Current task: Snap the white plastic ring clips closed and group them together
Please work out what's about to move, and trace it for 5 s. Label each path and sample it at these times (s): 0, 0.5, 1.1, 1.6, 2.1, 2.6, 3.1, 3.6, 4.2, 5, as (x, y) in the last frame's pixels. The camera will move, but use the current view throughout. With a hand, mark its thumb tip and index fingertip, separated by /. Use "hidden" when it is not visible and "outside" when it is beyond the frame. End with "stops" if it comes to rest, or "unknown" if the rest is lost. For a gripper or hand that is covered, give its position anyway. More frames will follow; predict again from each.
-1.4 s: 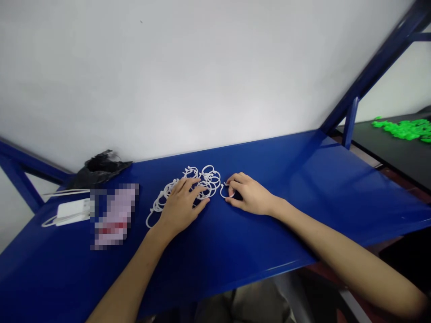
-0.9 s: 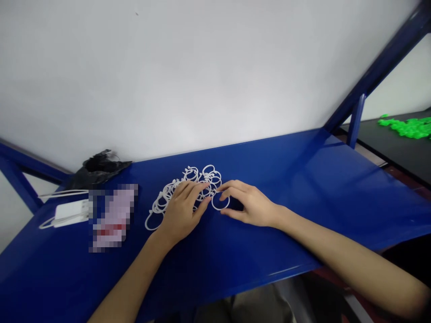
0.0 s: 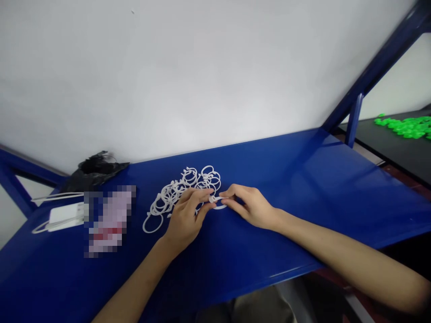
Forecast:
white plastic ring clip: (218, 203) (220, 209) (257, 170) stops
white plastic ring clip: hidden hidden (214, 184) (221, 187) (218, 197) (220, 203) (222, 218) (253, 168) (250, 174) (250, 174)
left hand: (211, 201)/(213, 192) (212, 202)/(220, 197) (213, 202)/(213, 196) (209, 198)/(209, 198) (210, 197)/(210, 190) (214, 200)/(214, 196) (217, 204)/(215, 209) (205, 196)/(201, 189) (202, 199)/(216, 201) (214, 203)/(216, 195)
right hand: (224, 202)/(223, 201) (223, 208)/(221, 211) (252, 169)/(248, 164) (227, 193)/(226, 190) (223, 206)/(223, 202) (224, 201)/(218, 197) (223, 213)/(222, 214) (253, 163)/(255, 163) (225, 199)/(219, 183) (226, 199)/(220, 195)

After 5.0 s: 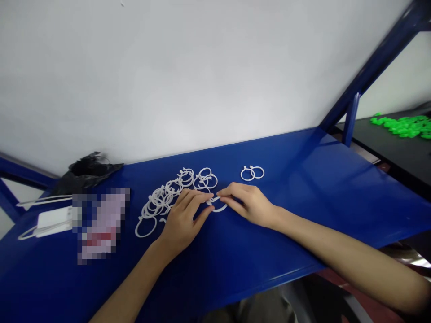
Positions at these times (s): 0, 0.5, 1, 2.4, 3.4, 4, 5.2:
white plastic ring clip: (218, 204) (222, 216) (223, 210) (240, 176) stops
white plastic ring clip: hidden hidden hidden (212, 200) (221, 208) (222, 217) (248, 166)
left hand: (211, 205)/(213, 197) (214, 207)/(212, 209) (213, 203)/(208, 198) (205, 204)/(214, 200) (210, 205)/(214, 199) (208, 206)/(217, 203) (212, 206)/(209, 189)
right hand: (223, 200)/(218, 197) (220, 208)/(219, 212) (222, 205)/(218, 205) (221, 205)/(215, 203) (220, 203)/(216, 198) (220, 211)/(218, 213) (252, 159)/(249, 158)

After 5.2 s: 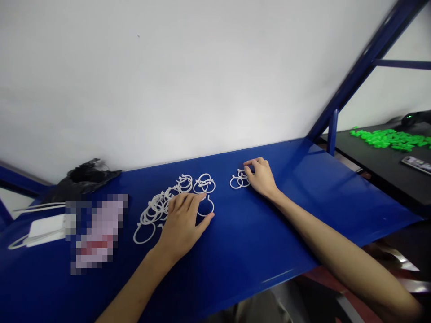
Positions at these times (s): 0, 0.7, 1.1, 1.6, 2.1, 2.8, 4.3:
white plastic ring clip: (205, 207) (217, 212) (221, 223) (221, 208) (239, 173) hidden (231, 176)
white plastic ring clip: hidden hidden hidden hidden hidden (208, 205) (221, 205)
left hand: (210, 211)/(207, 195) (213, 214)/(214, 204) (214, 214)/(211, 218) (210, 207)/(207, 193) (207, 209)/(210, 203) (202, 205)/(206, 194) (209, 209)/(210, 205)
right hand: (247, 167)/(244, 165) (222, 207)/(220, 207) (220, 215)/(215, 216) (220, 204)/(215, 203) (240, 168)/(240, 172) (230, 177)/(228, 177) (219, 201)/(214, 201)

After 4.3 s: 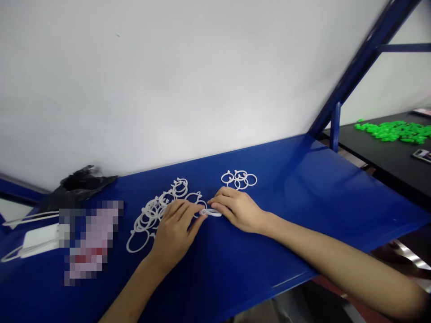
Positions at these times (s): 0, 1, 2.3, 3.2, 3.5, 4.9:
white plastic ring clip: (213, 212) (213, 230) (228, 179) stops
white plastic ring clip: hidden hidden (209, 224) (205, 215) (203, 222) (213, 224)
right hand: (214, 206)/(208, 206) (213, 219)/(208, 228) (213, 225)/(208, 215) (209, 227)/(218, 222) (210, 224)/(219, 222) (213, 217)/(212, 216)

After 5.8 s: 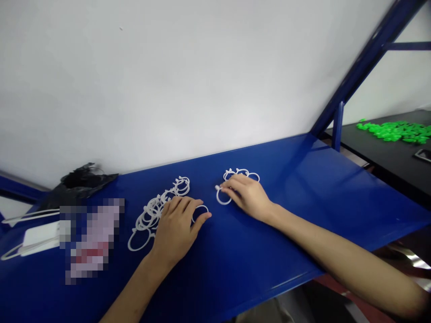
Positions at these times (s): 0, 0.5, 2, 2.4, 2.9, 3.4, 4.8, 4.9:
white plastic ring clip: (224, 195) (235, 178) (234, 179) (234, 179) hidden hidden hidden hidden
white plastic ring clip: (200, 214) (205, 214) (219, 222) (219, 229) (228, 189) (237, 181) (233, 182) (233, 182)
left hand: (207, 212)/(203, 203) (209, 218)/(206, 200) (206, 217)/(212, 213) (204, 213)/(206, 218) (200, 204)/(192, 191) (195, 205)/(199, 205) (211, 218)/(204, 216) (212, 219)/(207, 212)
right hand: (224, 189)/(221, 189) (232, 177)/(228, 173) (216, 215)/(219, 215) (217, 221)/(219, 227) (229, 184)/(226, 184) (240, 169)/(237, 167) (219, 212)/(209, 205) (221, 206)/(211, 200)

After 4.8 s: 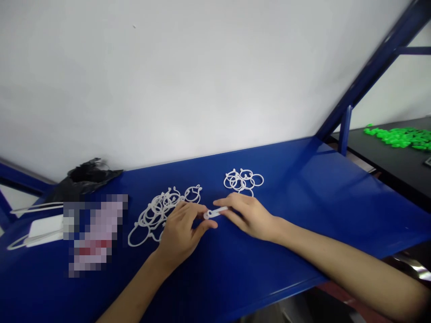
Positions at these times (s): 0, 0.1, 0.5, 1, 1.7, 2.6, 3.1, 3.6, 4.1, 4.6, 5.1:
white plastic ring clip: (215, 213) (220, 213) (223, 218) (222, 230) (238, 178) stops
white plastic ring clip: (193, 195) (193, 195) (193, 195) (193, 195) (193, 195) (205, 207) (212, 214) (211, 213) (209, 215) (211, 216) (213, 214)
left hand: (215, 219)/(207, 216) (216, 220)/(211, 212) (217, 223)/(214, 216) (209, 214)/(213, 220) (197, 201)/(198, 191) (201, 205)/(205, 199) (207, 215)/(214, 210) (207, 213)/(213, 204) (208, 217)/(218, 205) (212, 216)/(217, 208) (211, 213)/(216, 208)
right hand: (223, 212)/(214, 205) (225, 207)/(216, 200) (223, 209)/(213, 202) (220, 224)/(214, 224) (238, 179)/(229, 175) (223, 201)/(217, 188) (221, 213)/(220, 212) (220, 213)/(219, 213) (220, 212)/(217, 213) (221, 215)/(216, 212) (221, 216)/(220, 215)

